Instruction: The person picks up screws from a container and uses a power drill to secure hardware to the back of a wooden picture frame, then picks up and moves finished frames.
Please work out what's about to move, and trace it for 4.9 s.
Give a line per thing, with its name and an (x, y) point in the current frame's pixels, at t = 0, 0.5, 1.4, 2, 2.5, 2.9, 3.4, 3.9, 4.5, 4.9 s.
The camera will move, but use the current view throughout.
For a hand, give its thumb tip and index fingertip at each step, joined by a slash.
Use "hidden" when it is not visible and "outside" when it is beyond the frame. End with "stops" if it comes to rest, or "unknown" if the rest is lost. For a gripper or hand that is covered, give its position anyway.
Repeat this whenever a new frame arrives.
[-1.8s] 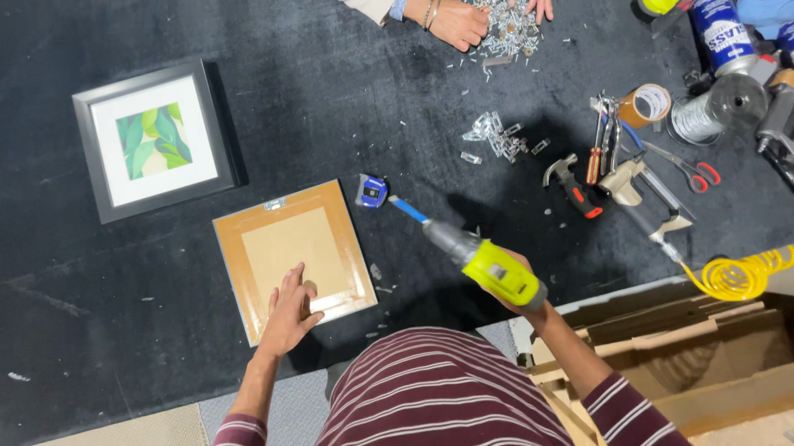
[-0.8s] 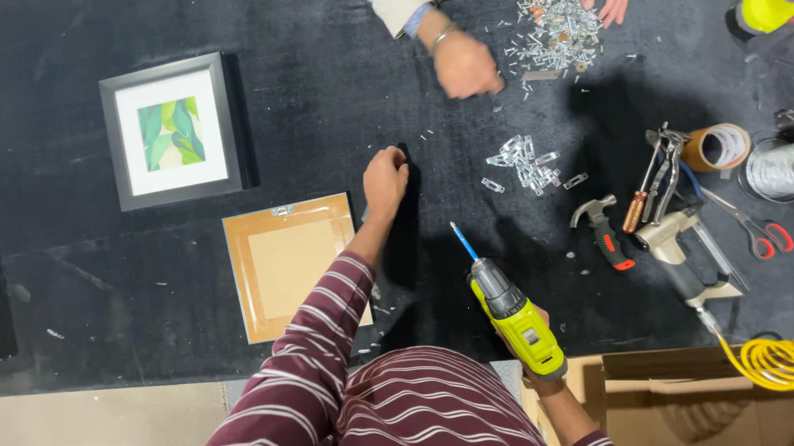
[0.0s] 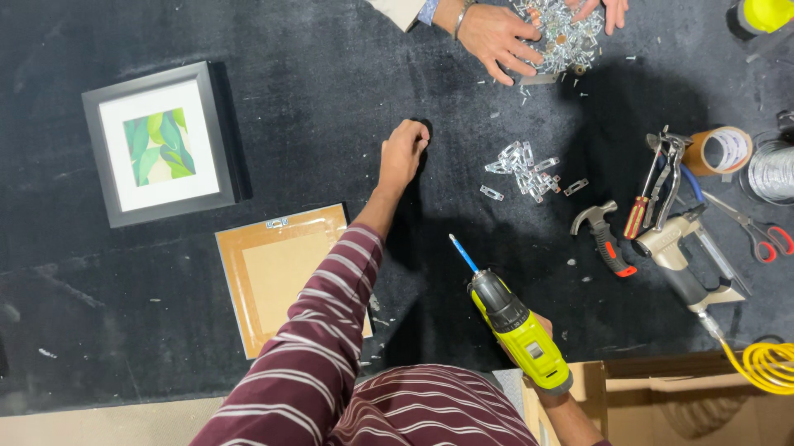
yellow-green cordless drill with blue bit: (524, 339) (517, 318) outside outside outside outside (254, 425) (236, 424) (230, 421) (241, 415)
small silver screw: (424, 140) (417, 222) (304, 386) (224, 423) (189, 443) (209, 419) (284, 358) hidden hidden hidden
left hand: (426, 142)/(425, 139) (417, 216)/(421, 210) (308, 385)/(310, 379) (225, 421)/(231, 419) (192, 442)/(193, 435) (208, 418)/(216, 414) (285, 358)/(289, 356) (285, 350)/(297, 346) (285, 349)/(297, 346) (274, 350)/(288, 350)
right hand: (541, 340)/(541, 338) (525, 343)/(526, 341) outside outside outside outside outside/(277, 441) outside/(259, 440) outside/(252, 437) outside/(263, 434)

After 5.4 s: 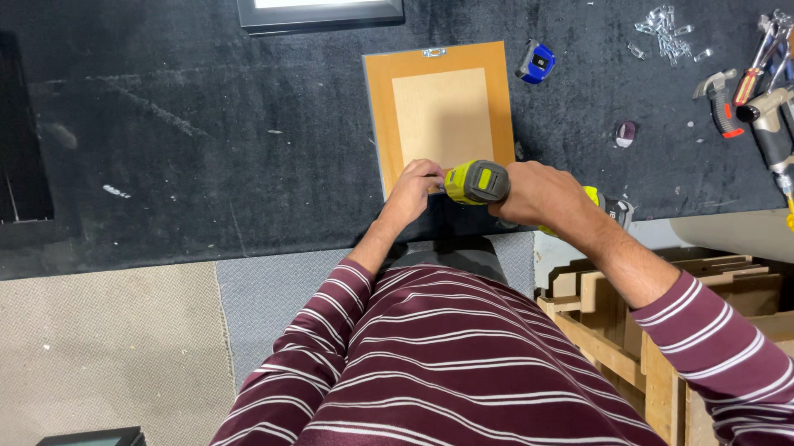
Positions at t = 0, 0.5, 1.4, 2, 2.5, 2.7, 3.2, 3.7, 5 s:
yellow-green cordless drill with blue bit: (480, 183) (475, 181) (475, 181) (494, 194) (655, 157) (666, 169) (672, 177) stops
black picture frame with leaf print and brown backing: (440, 118) (440, 118) (440, 118) (440, 118) (454, 139) (447, 179) (484, 173) (400, 129) outside
left hand: (432, 180)/(445, 184) (437, 179)/(443, 186) (427, 178)/(447, 179) (426, 184)/(451, 178) (475, 243)/(463, 196) (453, 257)/(458, 230) (480, 236)/(482, 219) (271, 156)/(285, 175) outside
right hand: (484, 205)/(506, 204) (484, 204)/(506, 200) (488, 202)/(508, 195) (501, 208)/(515, 189) (604, 162)/(620, 164) (603, 183)/(612, 172) (623, 219)/(654, 194) (537, 152)/(496, 136) outside

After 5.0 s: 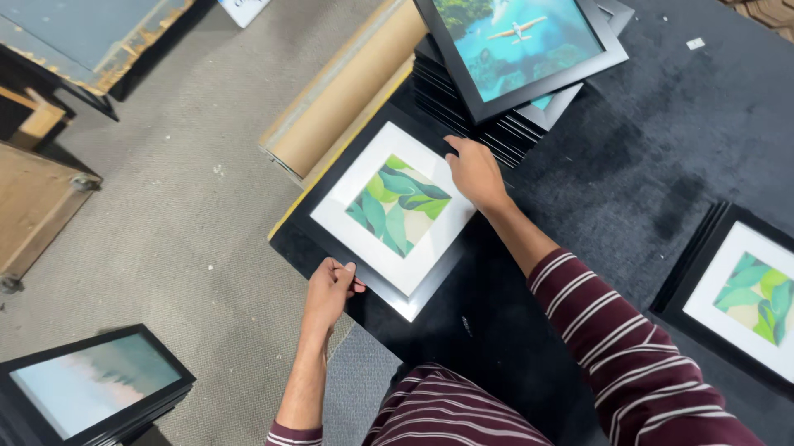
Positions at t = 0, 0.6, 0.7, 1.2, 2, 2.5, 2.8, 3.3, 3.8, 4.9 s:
black picture frame with leaf print and brown backing: (397, 207) (373, 199) (391, 201) (454, 210) hidden hidden hidden hidden hidden hidden
left hand: (351, 266)/(353, 275) (325, 256)/(318, 266) unknown
right hand: (451, 155)/(449, 137) (428, 157)/(416, 143) (434, 178)/(426, 156) outside outside outside outside outside outside outside

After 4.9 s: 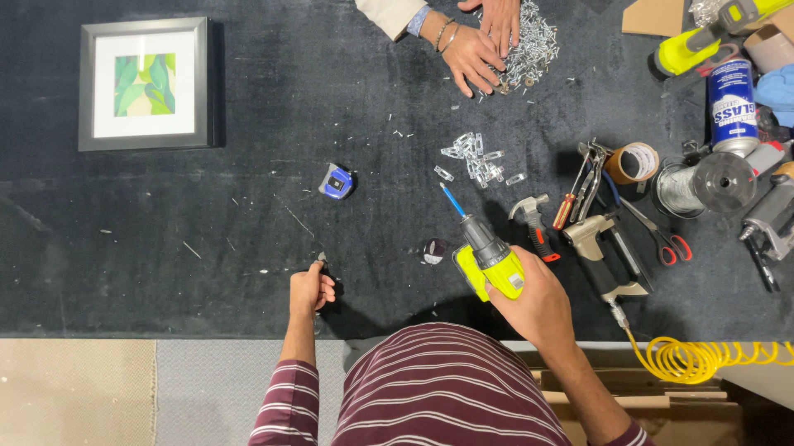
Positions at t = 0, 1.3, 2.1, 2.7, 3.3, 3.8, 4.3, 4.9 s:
yellow-green cordless drill with blue bit: (495, 266) (560, 262) (591, 278) stops
left hand: (322, 264)/(333, 282) (327, 263)/(337, 279) (338, 180)/(355, 203) (350, 183)/(354, 204) stops
right hand: (489, 287)/(512, 250) (530, 258)/(547, 218) (445, 223)/(448, 199) (436, 225)/(440, 203) stops

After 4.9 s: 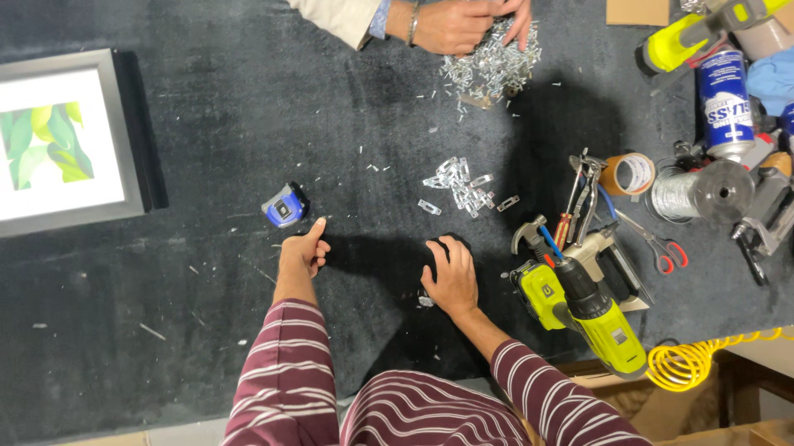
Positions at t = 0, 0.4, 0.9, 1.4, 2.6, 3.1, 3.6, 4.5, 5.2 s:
right hand: (428, 267)/(429, 242) (436, 237)/(434, 224) (389, 199)/(388, 179) (346, 200)/(346, 159) (462, 79)/(459, 63) (446, 61)/(449, 36) (437, 44)/(437, 41) (419, 47)/(423, 42) (486, 18)/outside

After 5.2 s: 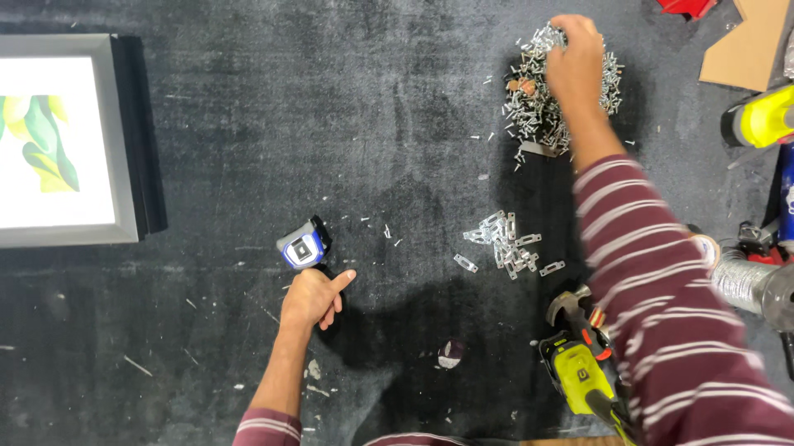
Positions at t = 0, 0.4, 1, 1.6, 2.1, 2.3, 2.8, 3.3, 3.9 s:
small silver screw: hidden hidden (537, 45) (404, 235) stops
right hand: (564, 55)/(551, 24) (585, 67)/(580, 51) (540, 48)/(531, 50) (407, 230)/(409, 229) (555, 97)/(544, 89) (606, 94)/(598, 80) (580, 108)/(576, 97) (577, 104)/(579, 107) (577, 108)/(574, 105)

